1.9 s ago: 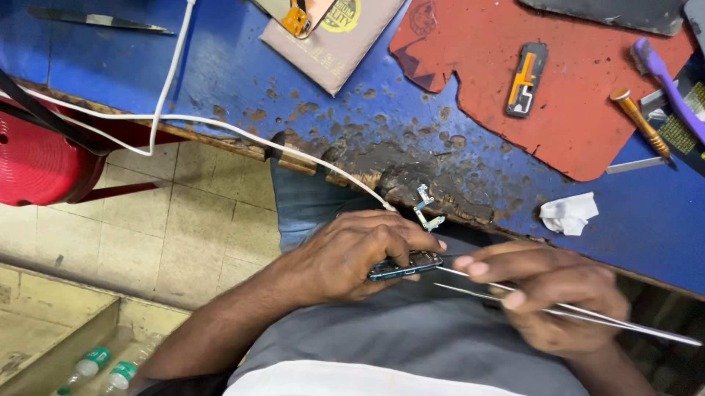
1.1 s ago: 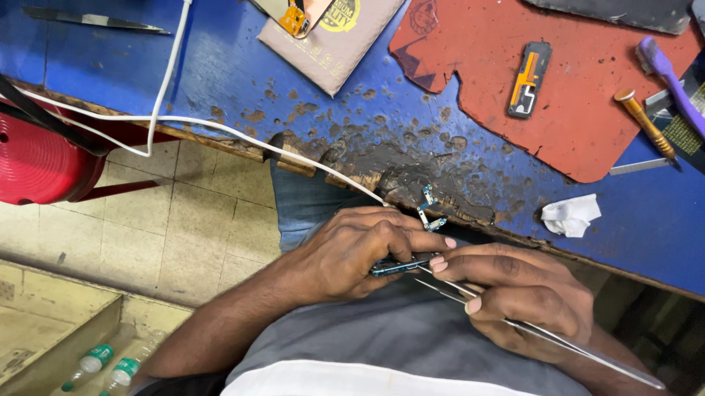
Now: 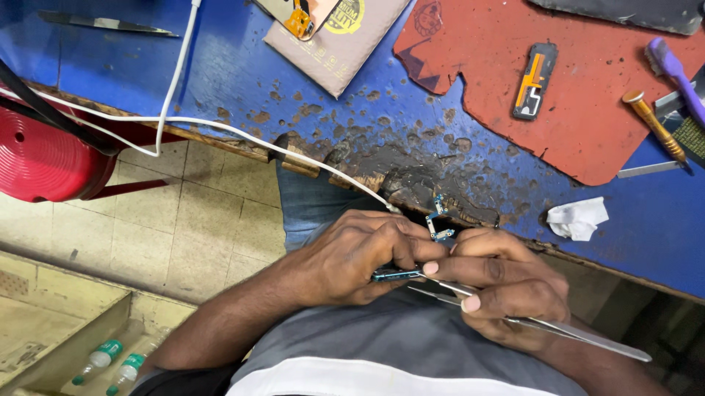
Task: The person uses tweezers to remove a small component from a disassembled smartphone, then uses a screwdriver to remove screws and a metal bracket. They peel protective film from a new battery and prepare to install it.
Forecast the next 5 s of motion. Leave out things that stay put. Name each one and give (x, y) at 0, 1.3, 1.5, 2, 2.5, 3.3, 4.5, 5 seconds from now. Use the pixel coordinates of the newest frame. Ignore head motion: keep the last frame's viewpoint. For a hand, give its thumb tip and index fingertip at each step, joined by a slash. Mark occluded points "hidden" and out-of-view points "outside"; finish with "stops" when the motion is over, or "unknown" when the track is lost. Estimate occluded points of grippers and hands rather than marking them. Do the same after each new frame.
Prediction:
long steel tweezers: (529, 320) (542, 340) (546, 339) (515, 350) (539, 342) (535, 342) (532, 337) (528, 313)
right hand: (448, 305)/(474, 295) (465, 321)/(487, 307) (470, 320)/(492, 303) (458, 327)/(468, 308) (459, 327)/(480, 306) (453, 323)/(471, 308) (450, 318)/(476, 302) (458, 309)/(472, 299)

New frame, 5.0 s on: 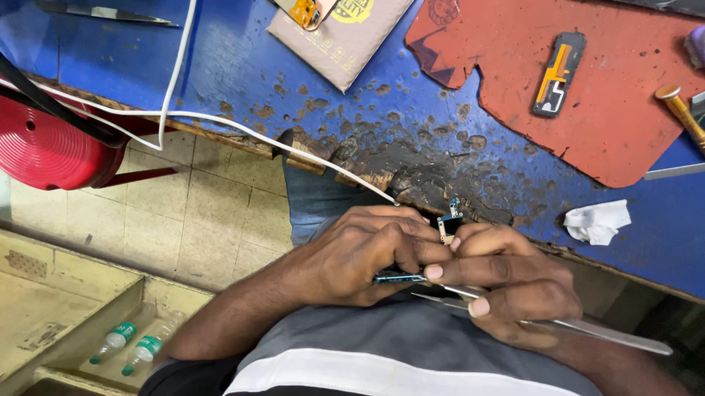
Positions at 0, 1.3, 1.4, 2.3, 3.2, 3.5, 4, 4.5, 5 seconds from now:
long steel tweezers: (540, 320) (542, 344) (536, 341) (539, 344) (541, 300) (534, 283) (553, 322) (541, 341) (549, 337)
right hand: (466, 312)/(481, 303) (459, 321)/(479, 309) (464, 318)/(482, 308) (468, 323)/(486, 306) (470, 305)/(482, 291) (480, 300)/(491, 286) (474, 316)/(484, 302) (462, 320)/(476, 307) (470, 323)/(490, 308)

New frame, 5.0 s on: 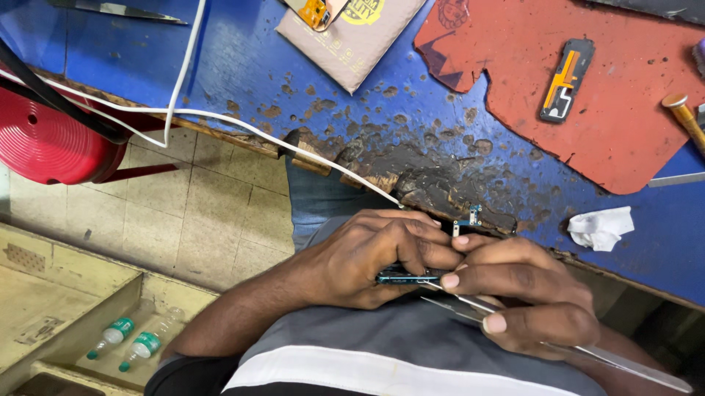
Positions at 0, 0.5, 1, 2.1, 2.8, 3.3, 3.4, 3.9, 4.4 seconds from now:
disassembled teal smartphone: (410, 277) (405, 280) (404, 279) (402, 232) (447, 196) (426, 217) (424, 222) (409, 278) (406, 269)
long steel tweezers: (551, 342) (546, 340) (538, 295) (620, 263) (610, 196) (557, 222) (553, 225) (601, 259) (540, 316)
left hand: (433, 286)/(411, 262) (427, 285)/(411, 259) (425, 290)/(408, 263) (399, 210)/(384, 184) (364, 209)/(328, 135) (415, 218)/(453, 188) (417, 219)/(452, 201) (401, 275)/(431, 260) (399, 272)/(426, 249)
right hand: (472, 326)/(493, 313) (458, 323)/(481, 308) (476, 305)/(490, 298) (560, 290)/(617, 271) (484, 237)/(542, 209) (453, 240)/(501, 225) (465, 237)/(508, 226) (549, 281)/(570, 263) (464, 308)/(487, 293)

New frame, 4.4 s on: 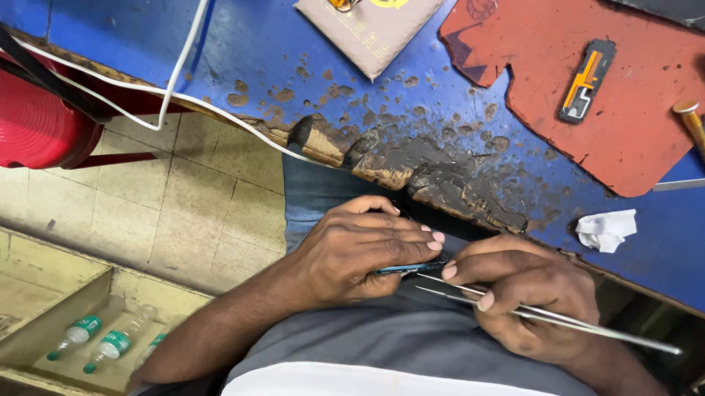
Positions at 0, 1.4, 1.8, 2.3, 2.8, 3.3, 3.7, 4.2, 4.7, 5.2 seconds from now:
disassembled teal smartphone: (410, 267) (400, 262) (407, 263) (405, 263) (403, 263) (447, 267) (481, 317) (537, 259) (563, 282) (639, 73)
long steel tweezers: (548, 316) (531, 285) (534, 311) (527, 309) (523, 293) (700, 185) (654, 171) outside stops
left hand: (401, 270)/(433, 247) (396, 268)/(433, 242) (399, 269)/(437, 242) (403, 267)/(431, 245) (402, 266)/(434, 247) (435, 356)/(501, 364) (445, 370)/(477, 372) (503, 284)/(549, 253) (463, 128)/(524, 140) (359, 214)/(382, 189)
right hand: (468, 307)/(494, 293) (467, 290)/(482, 278) (463, 302)/(473, 283) (448, 300)/(459, 288) (464, 299)/(477, 289) (674, 163)/(683, 140) (667, 207)/(680, 186) (600, 247)/(635, 272) (554, 260)/(599, 215) (652, 125)/(645, 66)

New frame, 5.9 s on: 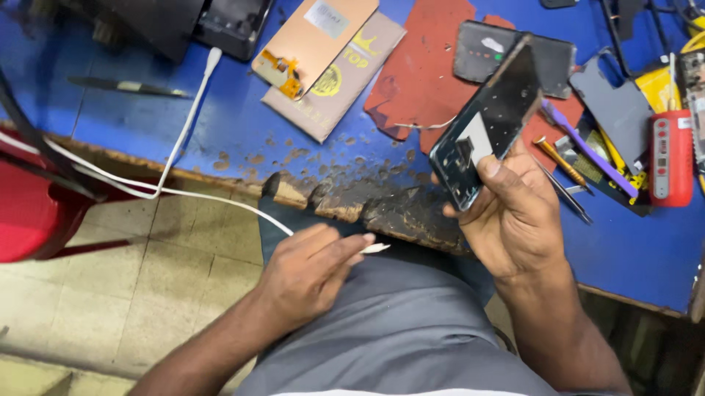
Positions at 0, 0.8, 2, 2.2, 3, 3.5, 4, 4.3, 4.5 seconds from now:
disassembled teal smartphone: (488, 123) (472, 122) (490, 123) (485, 126) (474, 135) (451, 191) (441, 191) (438, 191) (392, 218)
left hand: (355, 261)/(362, 241) (383, 204)/(376, 203) (385, 210)/(375, 210) (386, 210)/(373, 215) (372, 198)/(366, 185) (357, 209)/(370, 206) (353, 200)/(353, 205) (353, 220)/(368, 172) (375, 260)/(396, 187)
right hand: (489, 161)/(474, 123) (461, 166)/(461, 118) (452, 177)/(478, 143) (442, 182)/(466, 145) (429, 187)/(445, 160) (507, 225)/(474, 129) (503, 216)/(492, 154) (486, 216)/(483, 151) (449, 240)/(442, 172)

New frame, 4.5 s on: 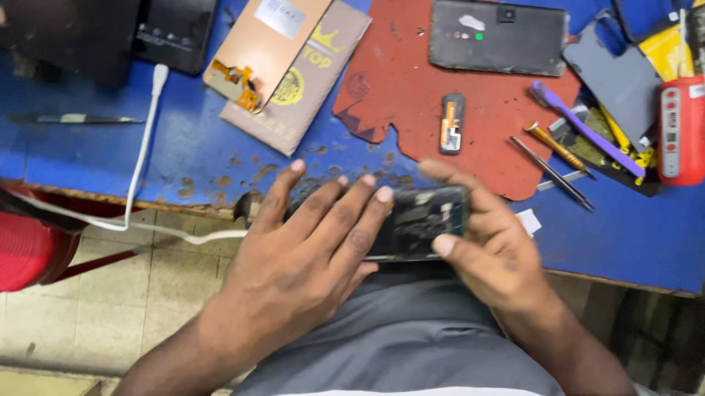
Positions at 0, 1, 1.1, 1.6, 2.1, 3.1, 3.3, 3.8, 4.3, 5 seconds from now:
disassembled teal smartphone: (380, 224) (395, 143) (401, 135) (404, 137) (425, 126) stops
gold precision screwdriver: (560, 148) (560, 148) (560, 148) (560, 149) (690, 132) outside outside outside outside outside
white charging cable: (176, 233) (205, 190) (210, 177) (237, 154) stops
small black speaker module: hidden (586, 45) (578, 45) (560, 51) stops
left hand: (366, 271)/(379, 196) (380, 193)/(410, 128) (391, 184)/(424, 113) (386, 186)/(429, 113) (403, 110)/(452, 65) (607, 138)/(591, 125) (592, 168)/(616, 124) (593, 182)/(594, 167) (529, 180)/(558, 152) (628, 142)/(655, 129)
right hand: (443, 243)/(431, 168) (607, 57)/(604, 32) (599, 57)/(599, 38) (563, 169)/(573, 150) (664, 150)/(654, 140) (688, 178)/outside (649, 177)/outside (674, 187)/outside outside outside

